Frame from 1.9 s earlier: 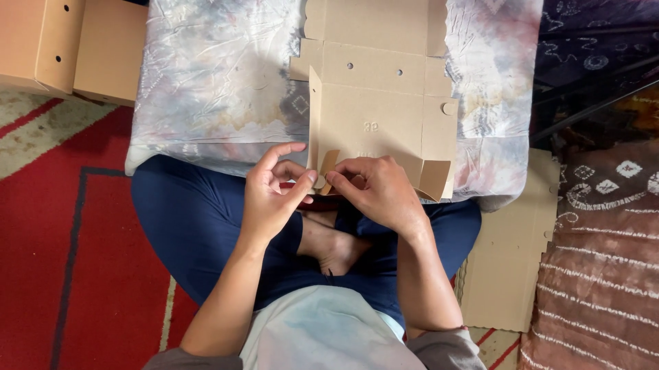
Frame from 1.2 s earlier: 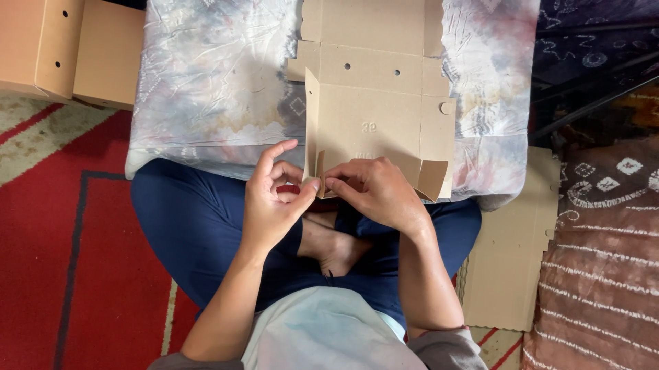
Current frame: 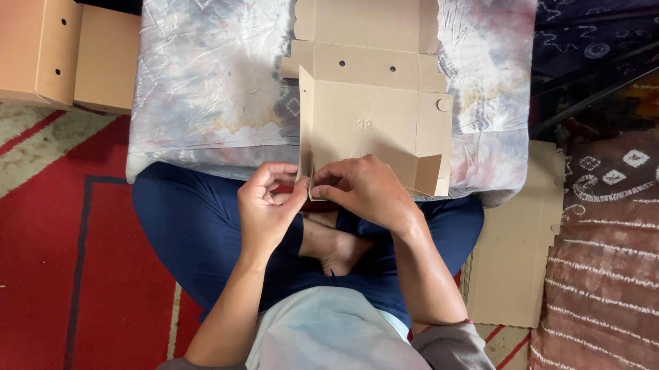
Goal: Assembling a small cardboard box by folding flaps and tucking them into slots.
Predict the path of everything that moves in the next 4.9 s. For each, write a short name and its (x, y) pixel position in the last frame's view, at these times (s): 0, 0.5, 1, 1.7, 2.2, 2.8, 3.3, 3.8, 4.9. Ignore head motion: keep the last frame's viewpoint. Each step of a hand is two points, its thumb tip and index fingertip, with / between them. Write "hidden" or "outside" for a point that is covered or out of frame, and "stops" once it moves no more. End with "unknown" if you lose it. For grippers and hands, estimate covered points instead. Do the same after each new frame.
left hand: (307, 183)/(298, 169) (307, 182)/(296, 172) (307, 182)/(299, 172) (308, 183)/(300, 179) (302, 190)/(302, 188) (308, 181)/(309, 187) (307, 180)/(310, 190) (311, 180)/(309, 188) (299, 182)/(304, 180)
right hand: (316, 194)/(313, 187) (322, 188)/(317, 183) (320, 188)/(314, 178) (316, 193)/(317, 184) (317, 184)/(315, 188) (320, 183)/(317, 192) (324, 180)/(318, 191) (320, 192)/(316, 192) (316, 186)/(316, 187)

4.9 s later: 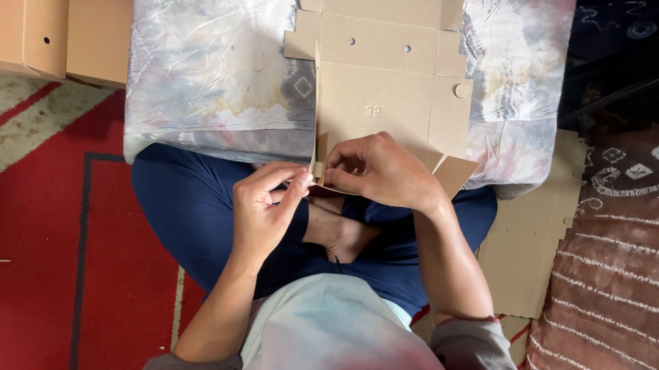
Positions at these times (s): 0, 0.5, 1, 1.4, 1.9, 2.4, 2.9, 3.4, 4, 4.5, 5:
left hand: (308, 175)/(313, 172) (313, 177)/(312, 164) (309, 176)/(310, 161) (311, 177)/(316, 161) (309, 176)/(317, 161) (316, 174)/(312, 158) (307, 176)/(307, 141) (456, 189)/(452, 160) (427, 182)/(430, 158) (417, 184)/(433, 155) (416, 190)/(435, 161)
right hand: (326, 178)/(325, 180) (324, 174)/(328, 181) (329, 183)/(327, 186) (333, 179)/(334, 184) (326, 174)/(326, 180) (325, 173)/(320, 178) (355, 164)/(351, 148) (457, 180)/(444, 187) (430, 179)/(424, 191) (422, 181)/(424, 191) (418, 183)/(421, 192)

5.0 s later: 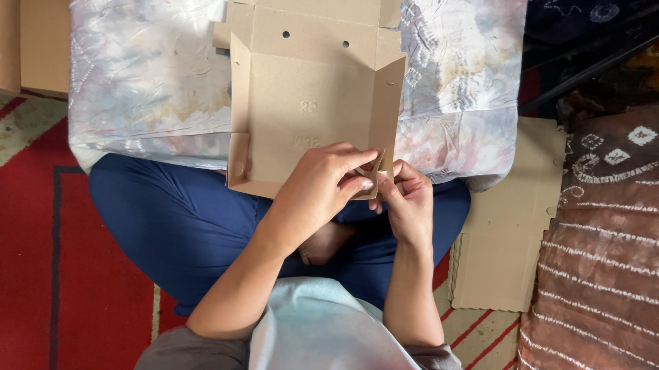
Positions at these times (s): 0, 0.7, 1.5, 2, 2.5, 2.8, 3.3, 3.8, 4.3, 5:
brown cardboard box with scalloped lid: (313, 80) (310, 79) (305, 81) (298, 82) (293, 84) (287, 86) (288, 71) (283, 66) (290, 67) (291, 87)
left hand: (367, 182)/(383, 151) (364, 180)/(377, 159) (354, 176)/(366, 166) (357, 181)/(367, 150) (360, 196)/(365, 162) (334, 188)/(335, 153) (205, 44)/(196, 9) outside (221, 4)/outside (237, 66)/(240, 54)
right hand: (376, 175)/(380, 185) (373, 173)/(373, 179) (366, 179)/(377, 192) (381, 187)/(366, 186) (370, 176)/(369, 167) (413, 145)/(411, 136) (405, 59)/(412, 41) (367, 17)/(368, 11) (373, 37)/(373, 44) (383, 85)/(381, 72)

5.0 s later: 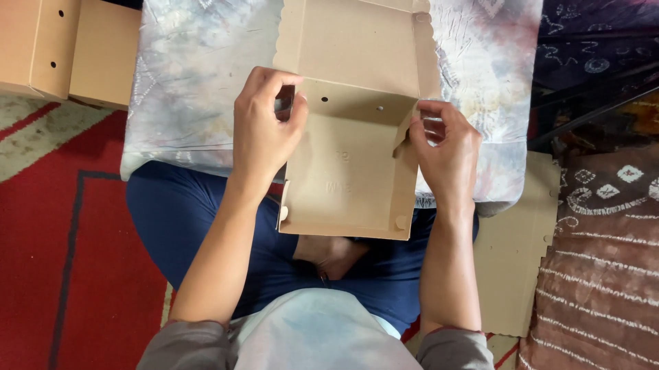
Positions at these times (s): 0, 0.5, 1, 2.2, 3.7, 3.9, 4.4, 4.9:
brown cardboard box with scalloped lid: (351, 118) (358, 111) (365, 108) stops
left hand: (296, 95)/(301, 86) (300, 100)/(303, 87) (303, 102)/(322, 85) (308, 115)/(316, 86) (306, 103)/(306, 90) (307, 102)/(309, 89) (308, 98)/(307, 88) (307, 96)/(312, 85)
right hand: (419, 119)/(417, 108) (419, 112)/(429, 99) (390, 117)/(391, 85) (312, 99)/(317, 119) (325, 106)/(318, 119) (326, 104)/(316, 115) (320, 101)/(315, 103) (318, 98)/(314, 108)

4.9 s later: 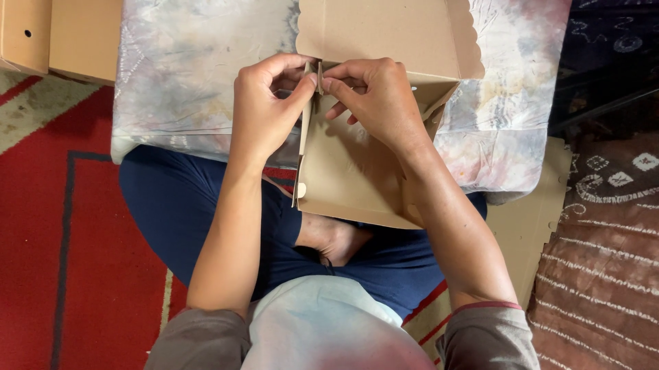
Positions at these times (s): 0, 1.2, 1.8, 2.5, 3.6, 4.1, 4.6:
brown cardboard box with scalloped lid: (379, 97) (376, 99) (378, 104) (376, 104) (377, 106) (374, 109) (370, 108)
left hand: (312, 78)/(317, 65) (310, 92)/(328, 84) (307, 93)/(312, 98) (312, 107)/(311, 74) (313, 107)/(313, 72) (413, 141)/(459, 112) (431, 128)/(446, 119)
right hand: (323, 81)/(320, 91) (324, 84)/(327, 111) (326, 98)/(328, 114) (326, 112)/(317, 119) (451, 107)/(451, 107) (447, 126)/(449, 109) (445, 128)/(446, 110)

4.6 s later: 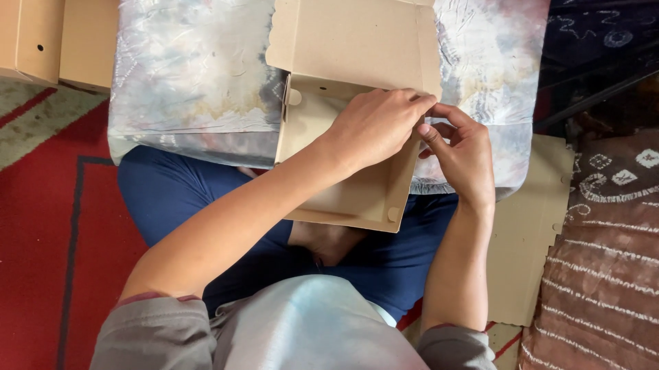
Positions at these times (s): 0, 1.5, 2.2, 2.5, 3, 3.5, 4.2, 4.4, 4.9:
brown cardboard box with scalloped lid: (348, 105) (347, 106) (346, 106) (346, 106) (344, 106) (344, 107) (340, 96) (335, 87) (336, 88)
left hand: (406, 122)/(420, 113) (401, 106)/(403, 119) (395, 107)/(395, 120) (388, 109)/(385, 119) (391, 115)/(389, 125) (300, 67)/(266, 21) (269, 85)/(262, 15) (299, 43)/outside (263, 34)/outside
right hand: (420, 123)/(422, 105) (420, 117)/(415, 125) (419, 114)/(417, 122) (416, 118)/(410, 124) (412, 107)/(417, 105) (414, 112)/(417, 122) (410, 105)/(425, 119) (411, 62)/(407, 88) (422, 70)/(441, 32)

